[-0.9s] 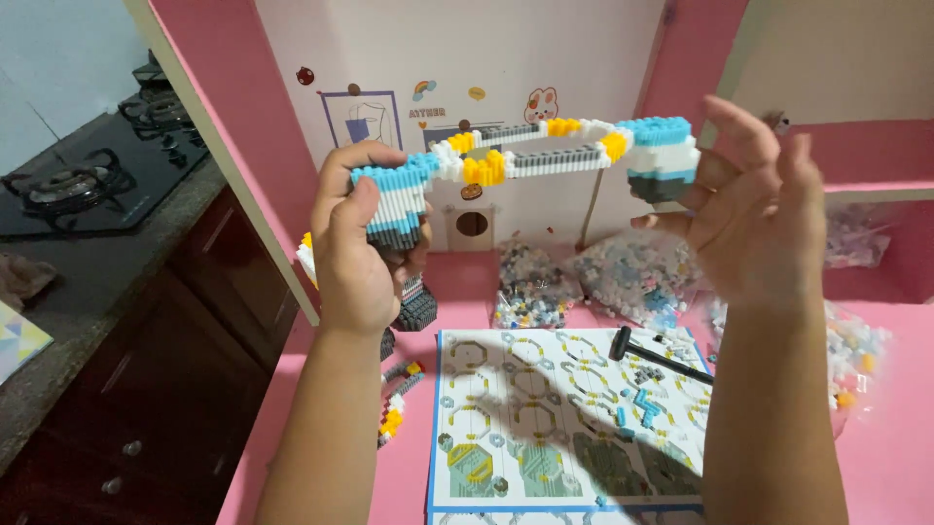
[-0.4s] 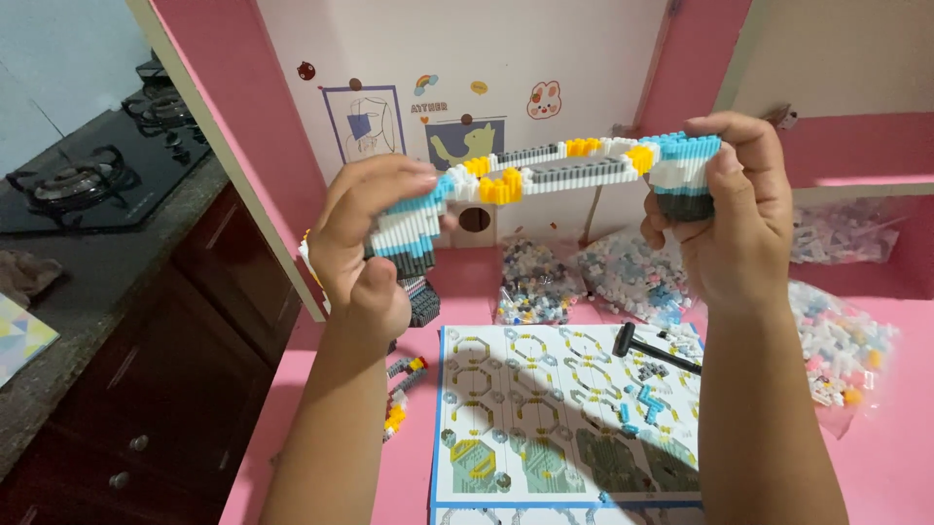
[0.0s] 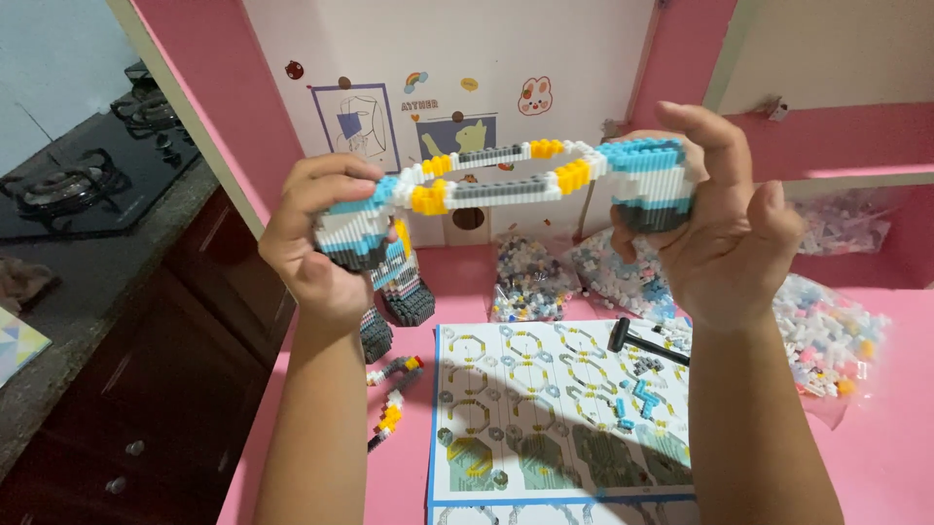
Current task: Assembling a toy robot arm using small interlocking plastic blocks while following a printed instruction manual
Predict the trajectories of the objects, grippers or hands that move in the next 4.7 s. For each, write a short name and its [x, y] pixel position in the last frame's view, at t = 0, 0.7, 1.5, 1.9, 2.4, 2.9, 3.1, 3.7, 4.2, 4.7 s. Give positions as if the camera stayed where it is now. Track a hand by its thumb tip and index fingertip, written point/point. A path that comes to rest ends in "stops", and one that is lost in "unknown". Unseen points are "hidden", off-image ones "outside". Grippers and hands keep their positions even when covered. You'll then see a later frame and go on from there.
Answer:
ring-shaped block assembly with blue and white ends: [490, 178] [561, 167] [556, 203] [543, 188] [561, 186] [527, 213] [513, 206] [527, 198] [535, 194] [562, 165]
left hand: [310, 256]/[371, 196] [454, 264]/[401, 153] [365, 258]/[422, 211] [356, 224]/[422, 192] [509, 249]/[479, 175] [470, 213]/[485, 210] [472, 206]/[471, 198] [483, 213]/[482, 200] [486, 214]/[460, 184] [463, 216]/[396, 125]
right hand: [767, 182]/[662, 116] [681, 214]/[709, 126] [796, 188]/[720, 168] [713, 154]/[647, 141] [678, 156]/[673, 180] [643, 174]/[627, 202] [647, 175]/[613, 181] [610, 210]/[637, 159] [617, 205]/[683, 113] [643, 183]/[715, 101]

